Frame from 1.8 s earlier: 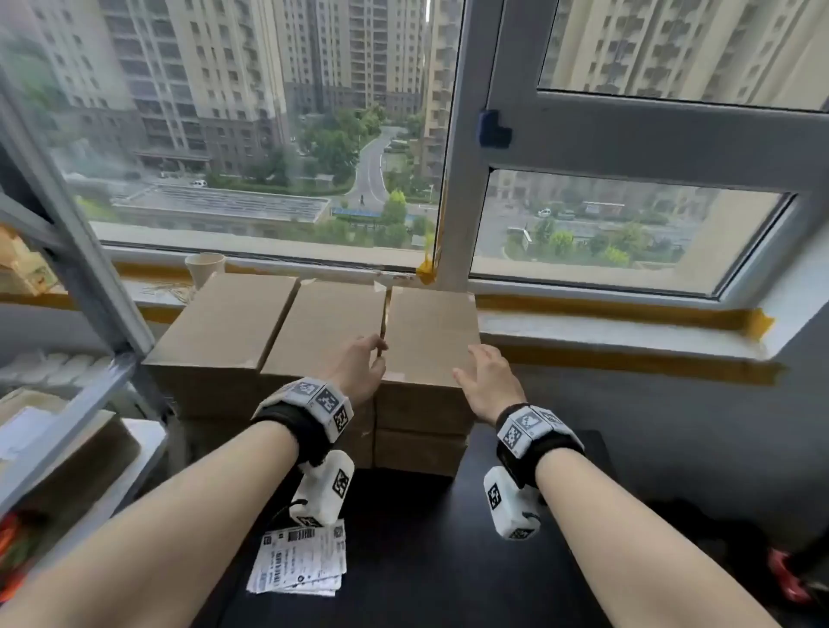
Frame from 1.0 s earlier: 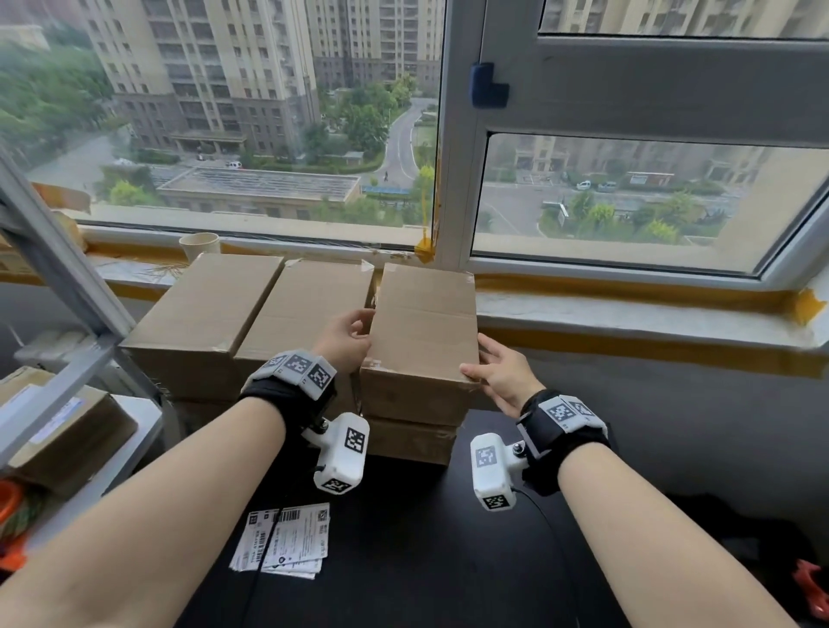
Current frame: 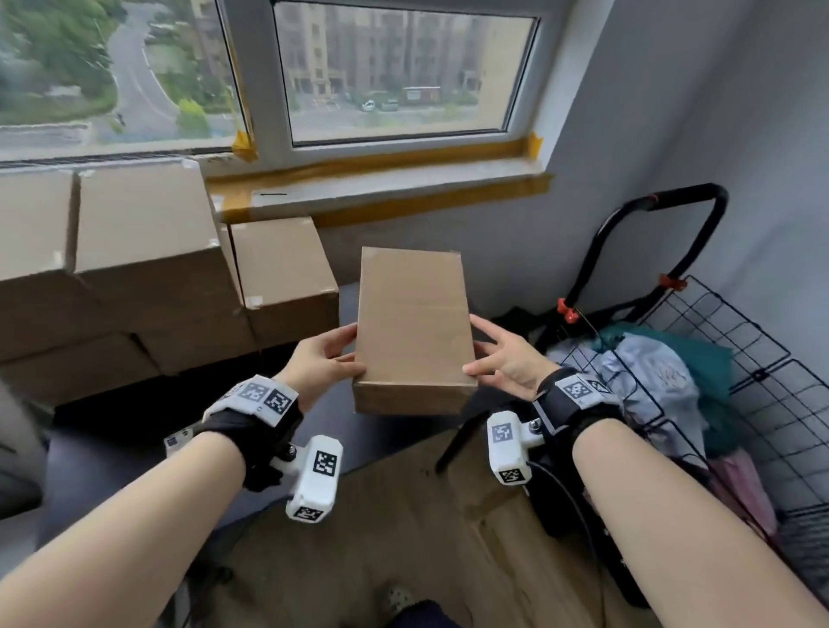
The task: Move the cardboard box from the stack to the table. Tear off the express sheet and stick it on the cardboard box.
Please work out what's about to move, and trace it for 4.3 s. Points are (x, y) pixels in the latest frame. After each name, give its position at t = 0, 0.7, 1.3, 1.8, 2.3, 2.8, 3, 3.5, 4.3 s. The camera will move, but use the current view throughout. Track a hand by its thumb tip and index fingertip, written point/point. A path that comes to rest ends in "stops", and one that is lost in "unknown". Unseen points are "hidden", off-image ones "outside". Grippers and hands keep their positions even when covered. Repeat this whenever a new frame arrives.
brown cardboard box: (413, 328) (397, 357) stops
printed shipping label: (179, 440) (179, 440) (179, 440) (179, 440) (179, 440) (208, 436) (212, 433) (178, 415) (170, 401)
left hand: (362, 371)/(360, 328) (357, 406)/(347, 366) (307, 392)/(304, 372) (168, 476)/(169, 468) (160, 495)/(163, 457) (165, 500)/(169, 459) (167, 489)/(167, 453) (165, 456)/(169, 430) (132, 386)/(130, 395)
right hand: (465, 374)/(462, 318) (445, 394)/(439, 347) (402, 366)/(397, 341) (247, 427)/(243, 409) (198, 465)/(197, 430) (196, 466)/(206, 440) (221, 474)/(219, 461) (199, 417)/(206, 416) (186, 387)/(193, 376)

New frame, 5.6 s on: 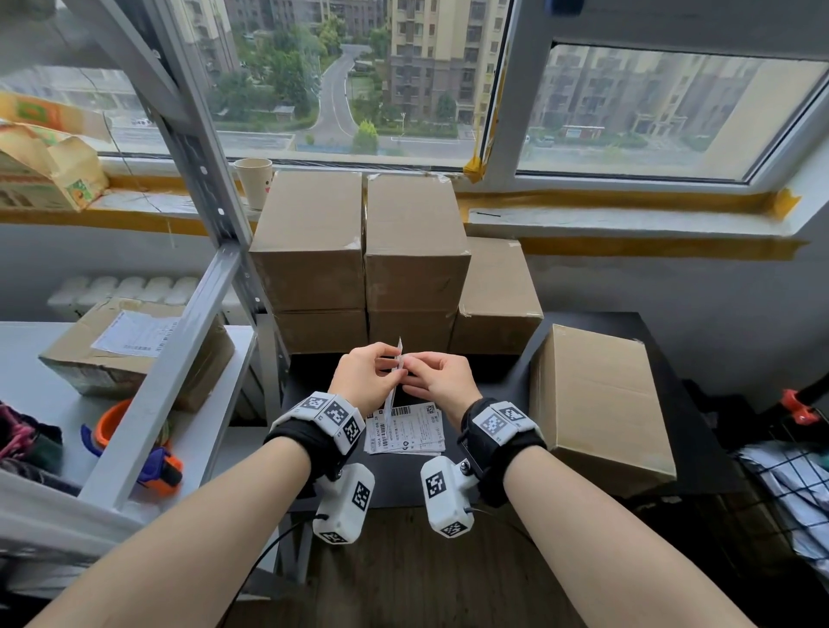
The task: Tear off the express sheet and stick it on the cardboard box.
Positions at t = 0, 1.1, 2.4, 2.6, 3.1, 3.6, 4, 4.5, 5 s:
printed shipping label: (394, 381) (405, 378) (375, 362) (399, 354) (446, 350) (509, 368) (579, 388) (605, 392) (600, 394)
left hand: (403, 371)/(403, 357) (382, 385)/(382, 388) (360, 360)/(365, 362) (389, 349)/(393, 351) (449, 339)/(449, 341) (478, 346)/(478, 344) (561, 376)/(558, 379) (591, 386)/(592, 387) (590, 389)/(581, 375)
right hand: (407, 358)/(397, 360) (432, 381)/(428, 383) (461, 384)/(465, 379) (422, 371)/(430, 360) (448, 345)/(455, 345) (536, 351)/(539, 350) (611, 371)/(615, 369) (625, 391)/(637, 382) (619, 385)/(634, 381)

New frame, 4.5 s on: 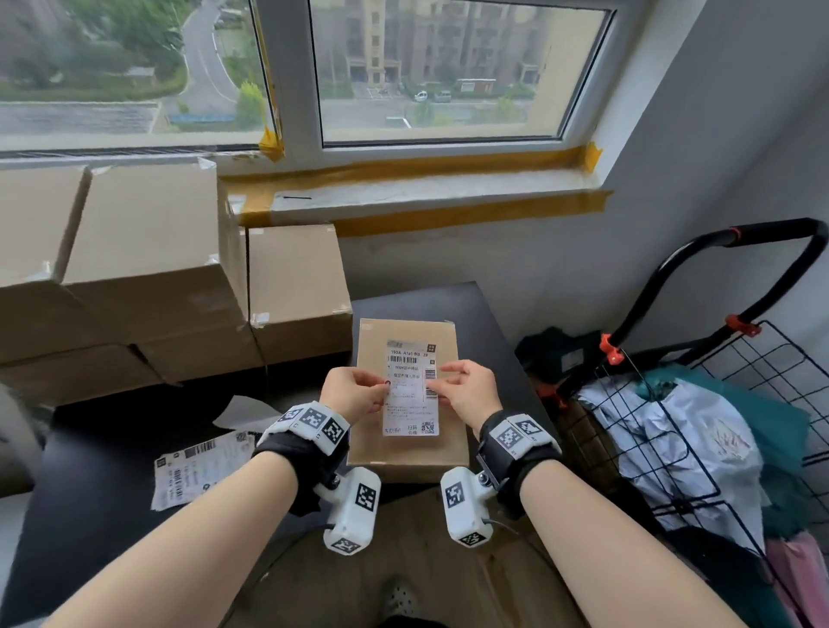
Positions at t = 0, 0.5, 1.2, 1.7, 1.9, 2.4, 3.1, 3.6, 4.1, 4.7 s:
left hand: (387, 388)/(386, 389) (391, 389)/(378, 376) (388, 395)/(362, 368) (380, 412)/(359, 378) (378, 410)/(362, 376) (376, 407)/(365, 375) (376, 407)/(363, 371) (374, 409)/(359, 373) (377, 410)/(361, 374) (379, 410)/(370, 377)
right hand: (423, 384)/(436, 371) (424, 377)/(437, 370) (421, 377)/(432, 351) (384, 379)/(388, 344) (387, 382)/(386, 350) (387, 442)/(380, 403) (429, 451)/(429, 415) (431, 380)/(429, 355) (394, 389)/(388, 360) (386, 426)/(387, 391)

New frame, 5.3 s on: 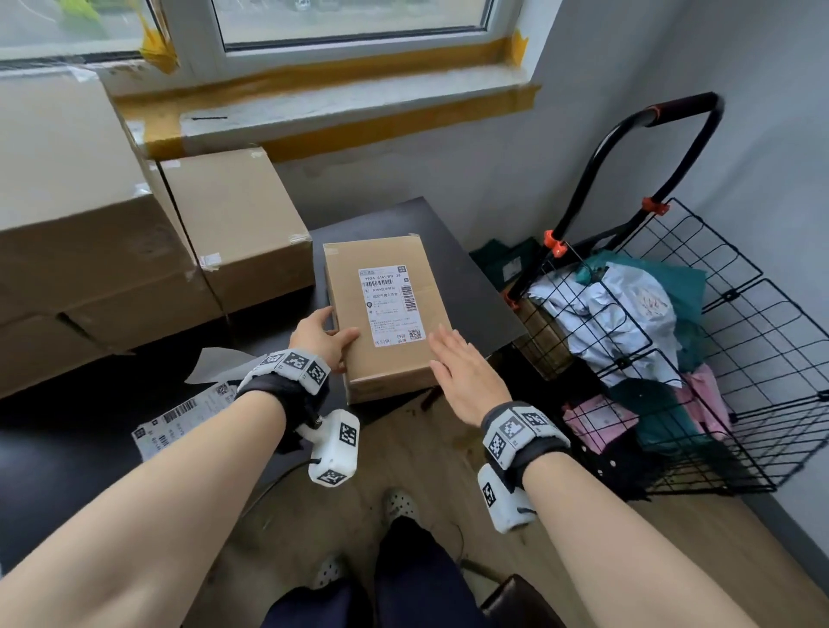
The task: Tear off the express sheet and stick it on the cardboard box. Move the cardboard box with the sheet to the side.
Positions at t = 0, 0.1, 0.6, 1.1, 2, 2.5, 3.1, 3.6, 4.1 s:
brown cardboard box: (386, 315) (387, 315) (401, 283) (411, 217) (416, 202) stops
brown cardboard box: (240, 223) (240, 223) (240, 223) (240, 223) (240, 223) (240, 223) (239, 217) (278, 229) (329, 272)
printed shipping label: (391, 306) (391, 305) (404, 272) (416, 199) (420, 183) stops
left hand: (357, 330)/(333, 305) (351, 337)/(332, 312) (372, 320)/(358, 286) (400, 234)/(382, 211) (358, 236)/(349, 235) (251, 266)/(245, 270) (217, 272)/(202, 265) (259, 274)/(244, 270) (306, 323)/(287, 300)
right hand: (434, 359)/(431, 331) (441, 350)/(445, 324) (460, 312)/(455, 279) (474, 227)/(459, 201) (460, 210)/(450, 202) (348, 242)/(338, 233) (281, 239)/(297, 202) (321, 253)/(328, 217) (381, 300)/(381, 259)

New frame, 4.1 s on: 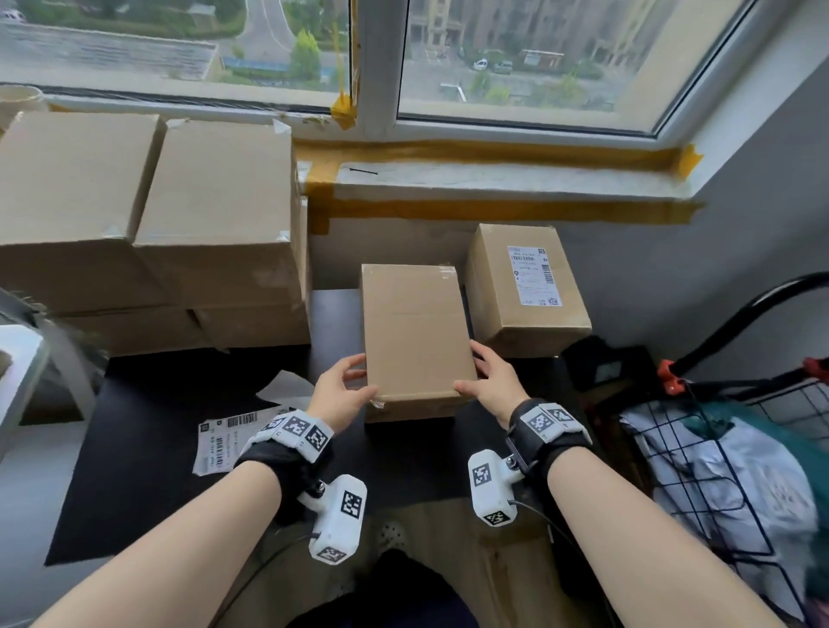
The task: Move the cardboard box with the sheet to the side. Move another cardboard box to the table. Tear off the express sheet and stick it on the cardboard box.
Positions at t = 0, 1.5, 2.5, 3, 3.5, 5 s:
brown cardboard box: (414, 339) (442, 362) stops
printed shipping label: (236, 438) (236, 438) (232, 434) (224, 407) (259, 401) (253, 389)
left hand: (375, 388)/(366, 357) (188, 484)/(192, 449) (184, 486)/(203, 441) (204, 422)/(220, 402) (231, 373)/(222, 379) (253, 371)/(250, 340)
right hand: (455, 389)/(469, 345) (245, 455)/(244, 423) (218, 455)/(220, 429) (240, 399)/(237, 400) (267, 366)/(265, 381) (231, 359)/(239, 350)

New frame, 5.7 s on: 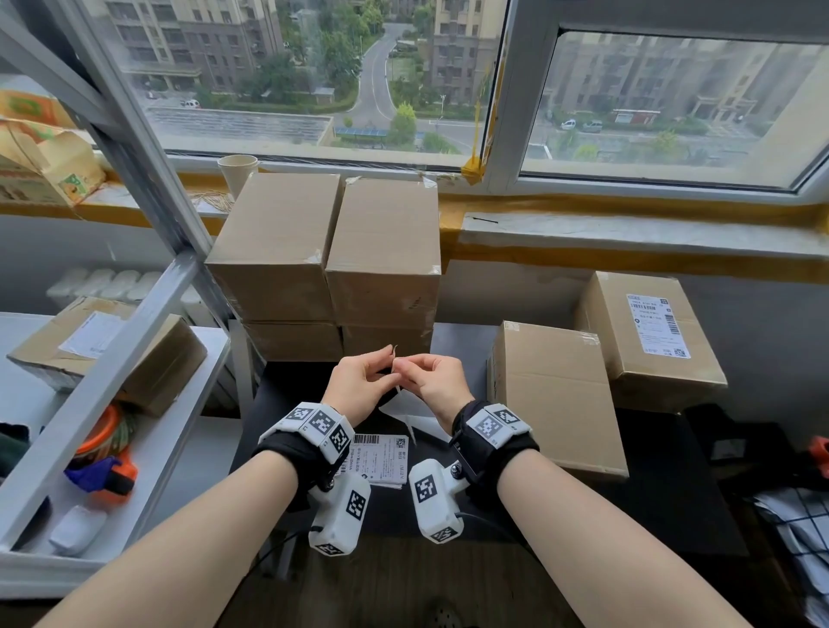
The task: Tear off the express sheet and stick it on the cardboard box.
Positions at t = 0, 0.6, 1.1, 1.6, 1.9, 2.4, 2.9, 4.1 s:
printed shipping label: (400, 392) (376, 397) (351, 399) (295, 409) (304, 401) (360, 392) (413, 400) (559, 394)
white label backing paper: hidden hidden (397, 399) (402, 446) (384, 442) (378, 437) stops
left hand: (399, 376)/(389, 347) (370, 372)/(370, 375) (320, 383)/(322, 388) (267, 402)/(271, 404) (278, 396)/(285, 397) (349, 388)/(355, 391) (392, 392)/(383, 377) (541, 393)/(519, 378)
right hand: (396, 361)/(392, 367) (382, 369)/(377, 375) (425, 393)/(416, 400) (436, 415)/(431, 420) (404, 399)/(412, 388) (352, 413)/(365, 403) (434, 388)/(434, 391) (574, 383)/(590, 376)

